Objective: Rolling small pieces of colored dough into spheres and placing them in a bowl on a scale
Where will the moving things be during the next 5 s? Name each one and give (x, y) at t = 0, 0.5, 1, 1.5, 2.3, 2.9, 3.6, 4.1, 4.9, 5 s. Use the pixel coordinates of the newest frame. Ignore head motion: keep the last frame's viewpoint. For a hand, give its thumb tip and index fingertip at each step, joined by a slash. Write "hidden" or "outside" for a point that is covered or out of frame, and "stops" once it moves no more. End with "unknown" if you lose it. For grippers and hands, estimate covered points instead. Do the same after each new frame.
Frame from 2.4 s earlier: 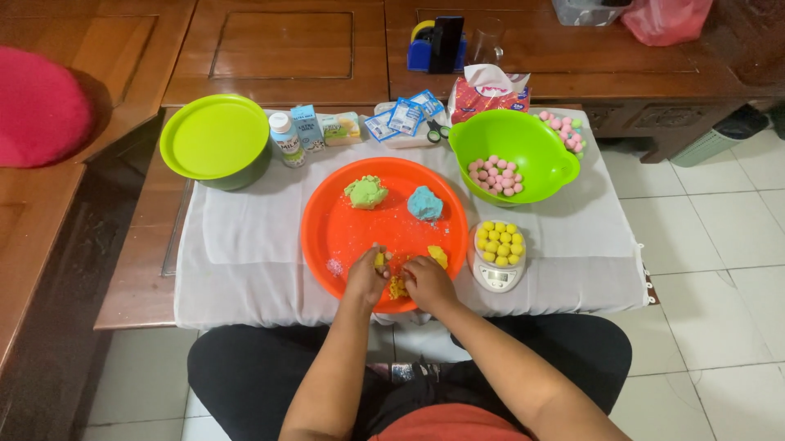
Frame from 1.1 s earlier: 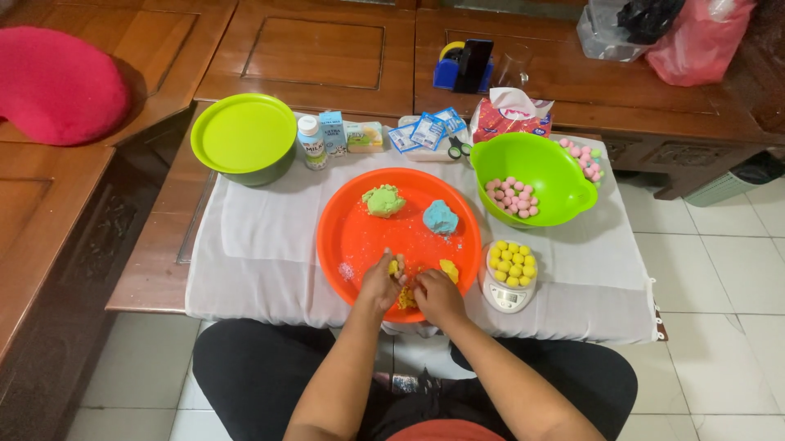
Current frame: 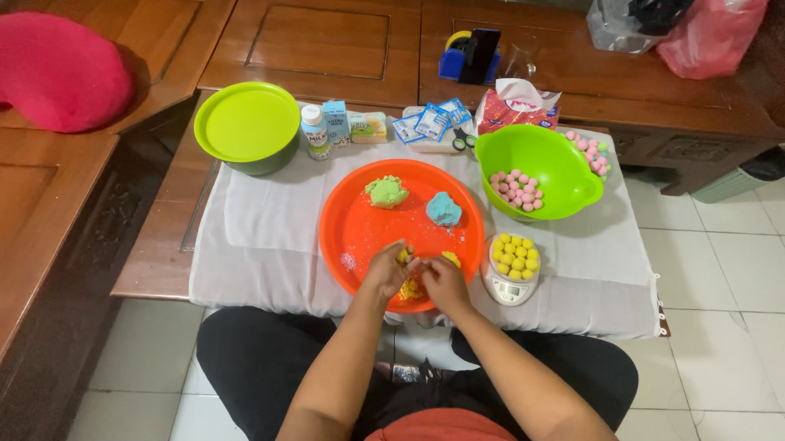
small yellow dough ball: (402, 256) (417, 254) (418, 246) (415, 245) (412, 244) (416, 245) (419, 246) (421, 240) (429, 246) (427, 248)
left hand: (401, 241)/(403, 240) (406, 237)/(423, 246) (413, 244)/(419, 252) (406, 234)/(417, 244) (408, 236)/(415, 246) (409, 234)/(422, 246) (411, 231)/(422, 250) (414, 234)/(424, 246) (421, 240)/(422, 249) (422, 241)/(423, 251)
right hand: (425, 272)/(420, 264) (415, 260)/(414, 245) (418, 251)/(418, 244) (410, 254)/(409, 237) (410, 249)/(409, 242) (414, 250)/(413, 240) (419, 247)/(419, 236) (418, 249)/(420, 233) (427, 254)/(428, 243) (424, 254)/(425, 244)

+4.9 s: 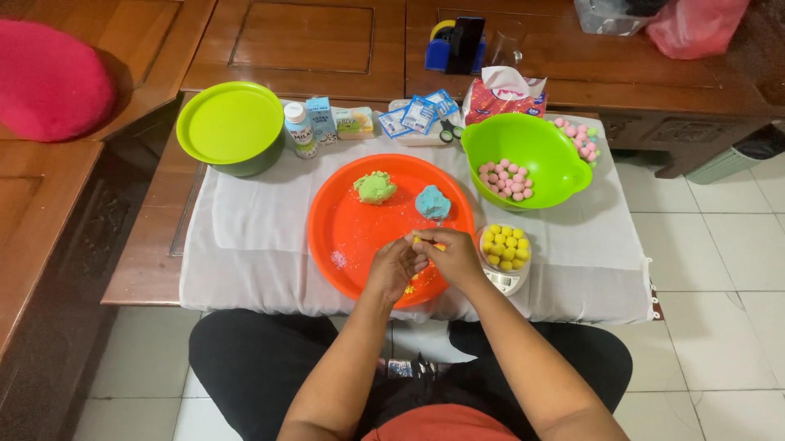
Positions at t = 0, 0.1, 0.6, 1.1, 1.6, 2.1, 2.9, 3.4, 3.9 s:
small yellow dough ball: (417, 240) (416, 242) (501, 228) (492, 229) hidden hidden hidden hidden hidden
yellow dough lump: (439, 256) (439, 256) (439, 256) (439, 256) (439, 256) (439, 256) (415, 260) (415, 257) (427, 262)
left hand: (409, 234)/(411, 243) (411, 235)/(412, 245) (484, 277)/(468, 272) (497, 270)/(481, 260) (449, 235)/(438, 246) (391, 239)/(386, 266) (404, 227)/(404, 252) (410, 232)/(409, 255) (405, 238)/(402, 268)
right hand: (415, 248)/(415, 237) (413, 248)/(413, 238) (498, 236)/(503, 225) (494, 239)/(499, 232) (472, 239)/(471, 231) (407, 288)/(406, 274) (431, 268)/(419, 248) (416, 263)/(410, 251) (423, 271)/(422, 256)

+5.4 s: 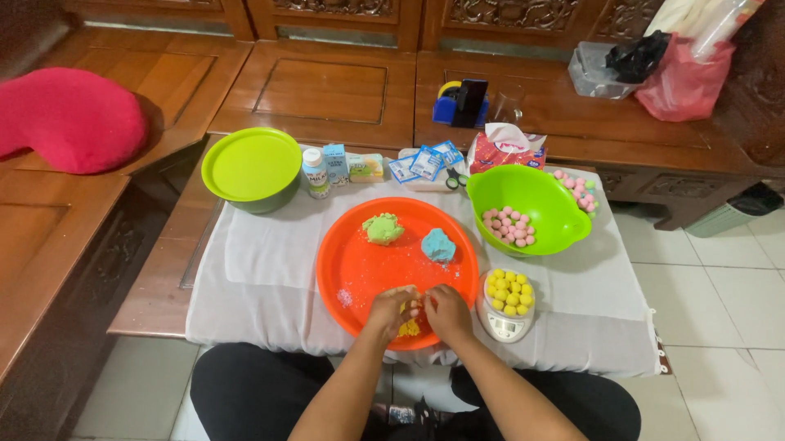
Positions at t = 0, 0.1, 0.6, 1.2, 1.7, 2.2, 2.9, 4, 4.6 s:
small yellow dough ball: hidden hidden hidden hidden hidden (417, 302) hidden (397, 313) (398, 312)
yellow dough lump: hidden hidden hidden (416, 312) (427, 309) (437, 307) hidden hidden hidden
left hand: (412, 286)/(414, 291) (413, 285)/(412, 295) (402, 275)/(412, 288) (408, 292)/(416, 315) (412, 300)/(415, 311) (413, 296)/(415, 309) (365, 288)/(374, 311) (395, 295)/(403, 299) (396, 291)/(404, 308)
right hand: (428, 296)/(425, 295) (429, 296)/(428, 294) (413, 322)/(406, 310) (413, 316)/(412, 307) (426, 312)/(426, 310) (428, 310)/(433, 304) (402, 297)/(402, 305) (419, 312)/(435, 324) (422, 319)/(435, 317)

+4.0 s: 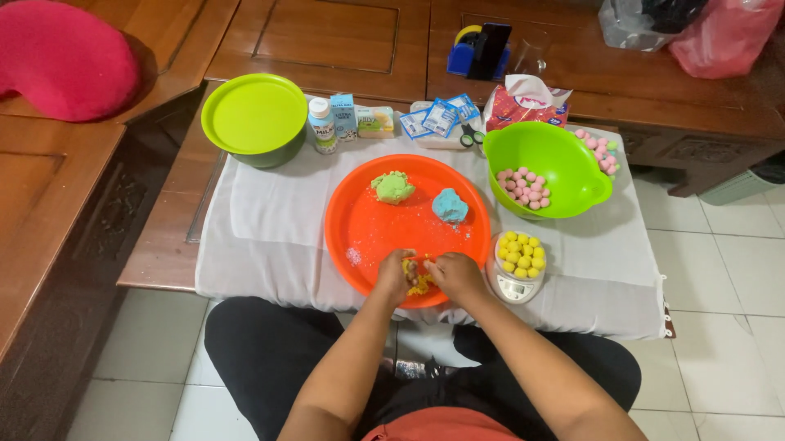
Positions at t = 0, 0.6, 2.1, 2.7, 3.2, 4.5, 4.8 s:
left hand: (405, 249)/(413, 253) (407, 244)/(414, 261) (404, 237)/(420, 248) (399, 243)/(407, 261) (415, 257)/(415, 245) (419, 240)/(431, 261) (402, 245)/(413, 266)
right hand: (429, 266)/(445, 277) (432, 273)/(445, 271) (439, 269)/(433, 256) (434, 268)/(432, 262) (438, 269)/(435, 262) (428, 263)/(425, 261) (435, 273)/(434, 273)

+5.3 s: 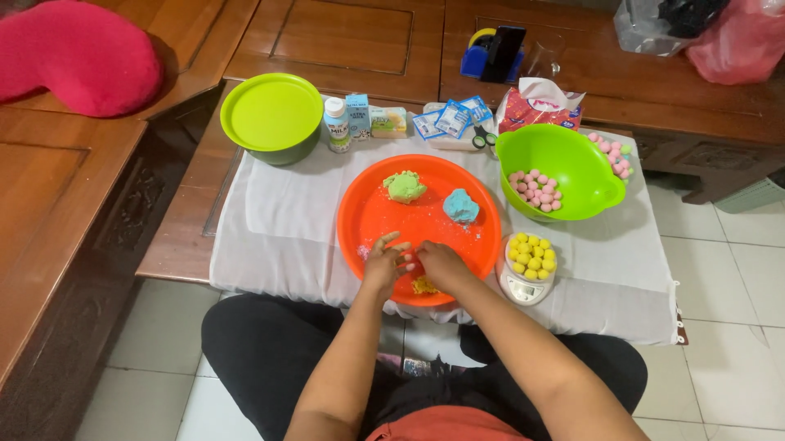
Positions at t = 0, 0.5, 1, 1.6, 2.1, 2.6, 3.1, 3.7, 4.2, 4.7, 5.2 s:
small yellow dough ball: hidden (387, 250) (405, 253) hidden hidden (433, 263) (423, 260) (411, 256) (413, 260) (415, 263) (420, 251)
left hand: (397, 249)/(396, 236) (384, 236)/(381, 232) (403, 235)/(413, 249) (391, 238)/(402, 245) (413, 231)/(417, 254) (437, 237)/(445, 253) (419, 247)/(428, 245) (411, 238)/(416, 238) (407, 232)/(410, 252) (423, 245)/(423, 237) (414, 231)/(427, 246)
right hand: (423, 262)/(420, 260) (406, 277)/(411, 279) (429, 272)/(437, 270) (441, 278)/(431, 275) (439, 263)/(438, 261) (440, 265)/(438, 259) (444, 266)/(441, 266) (443, 270)/(443, 266) (443, 266)/(444, 262) (446, 266)/(445, 261) (445, 258)/(444, 253)

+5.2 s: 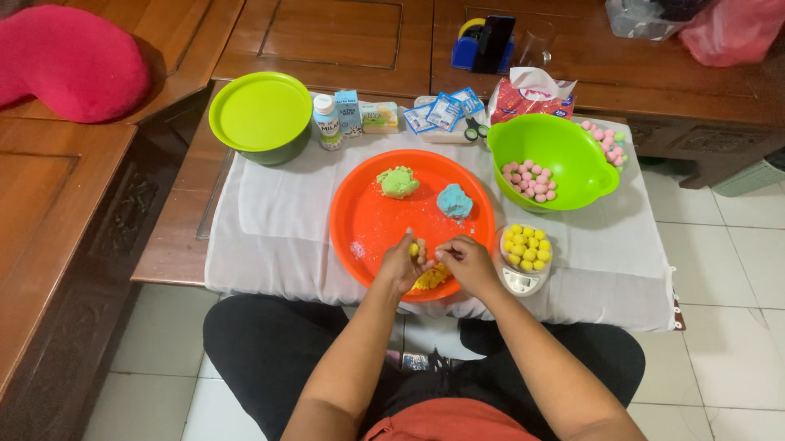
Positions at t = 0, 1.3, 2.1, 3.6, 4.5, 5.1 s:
small yellow dough ball: (415, 249) hidden (429, 235) (427, 236) (435, 237) (460, 229)
left hand: (408, 229)/(422, 244) (431, 230)/(433, 239) (422, 227)/(426, 240) (419, 225)/(430, 239) (423, 231)/(431, 240) (425, 228)/(442, 236)
right hand: (439, 256)/(439, 251) (430, 239)/(429, 229) (429, 241)/(426, 230) (428, 238)/(427, 226) (429, 252)/(431, 219) (454, 238)/(462, 214)

